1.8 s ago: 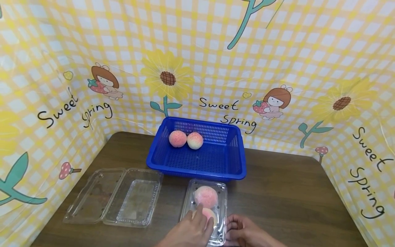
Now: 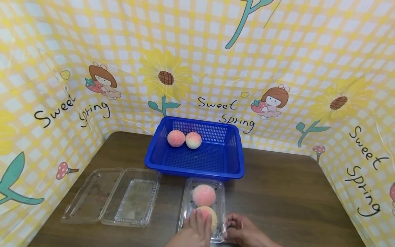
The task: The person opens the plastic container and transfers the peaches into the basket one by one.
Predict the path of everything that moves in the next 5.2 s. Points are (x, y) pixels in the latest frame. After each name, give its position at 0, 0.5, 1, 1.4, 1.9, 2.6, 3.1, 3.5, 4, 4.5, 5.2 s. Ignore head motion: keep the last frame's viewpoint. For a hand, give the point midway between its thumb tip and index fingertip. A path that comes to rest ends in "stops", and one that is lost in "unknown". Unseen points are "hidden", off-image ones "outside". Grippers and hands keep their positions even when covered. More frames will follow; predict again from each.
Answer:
clear plastic clamshell container: (202, 209) (201, 210) (201, 210) (196, 210) (189, 210) (186, 210) (186, 209) (185, 209) stops
left hand: (206, 226) (192, 219) (186, 232) (168, 235) (151, 232) (144, 237) (145, 236) (141, 239) (140, 238) stops

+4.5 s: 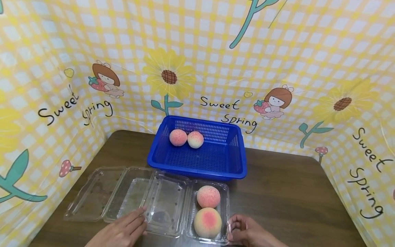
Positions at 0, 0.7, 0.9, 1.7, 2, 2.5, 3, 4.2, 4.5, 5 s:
pink peach: (209, 197) (209, 197) (209, 197) (209, 197) (209, 197) (203, 192) (206, 194) (219, 188) (219, 180) (216, 169)
left hand: (142, 236) (144, 234) (144, 233) (142, 174) (145, 168) (151, 164) stops
right hand: (222, 230) (220, 225) (219, 224) (210, 193) (200, 191) (196, 190) (199, 190) (211, 187) (211, 179) (210, 167)

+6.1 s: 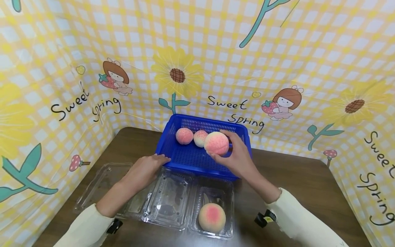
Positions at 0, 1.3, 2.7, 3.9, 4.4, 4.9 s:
pink peach: (217, 144) (193, 131) (180, 145) (179, 147) stops
right hand: (209, 142) (186, 132) (171, 144) (171, 145) (173, 141) (182, 163)

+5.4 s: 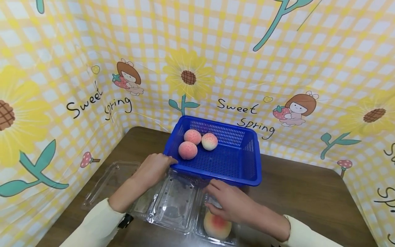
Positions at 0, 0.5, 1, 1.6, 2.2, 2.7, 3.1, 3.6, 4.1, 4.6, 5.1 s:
yellow peach with a pink patch: (217, 224) (217, 224) (217, 223) (216, 221) (219, 209) (218, 198) (219, 190) (219, 181) (220, 169) (217, 154) (216, 146)
right hand: (198, 198) (206, 208) (207, 219) (206, 219) (208, 208) (208, 197) (210, 190) (210, 181) (209, 169) (206, 156) (204, 147)

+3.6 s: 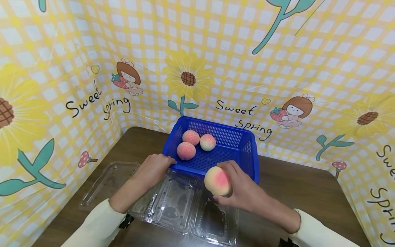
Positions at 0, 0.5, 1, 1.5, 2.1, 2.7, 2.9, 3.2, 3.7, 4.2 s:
yellow peach with a pink patch: (218, 181) (219, 169) (216, 155) (215, 147) (212, 143) (207, 147) (206, 150) (205, 153) (203, 154) hidden
right hand: (209, 181) (208, 169) (205, 156) (203, 148) (200, 145) (196, 149) (197, 151) (196, 153) (195, 155) unknown

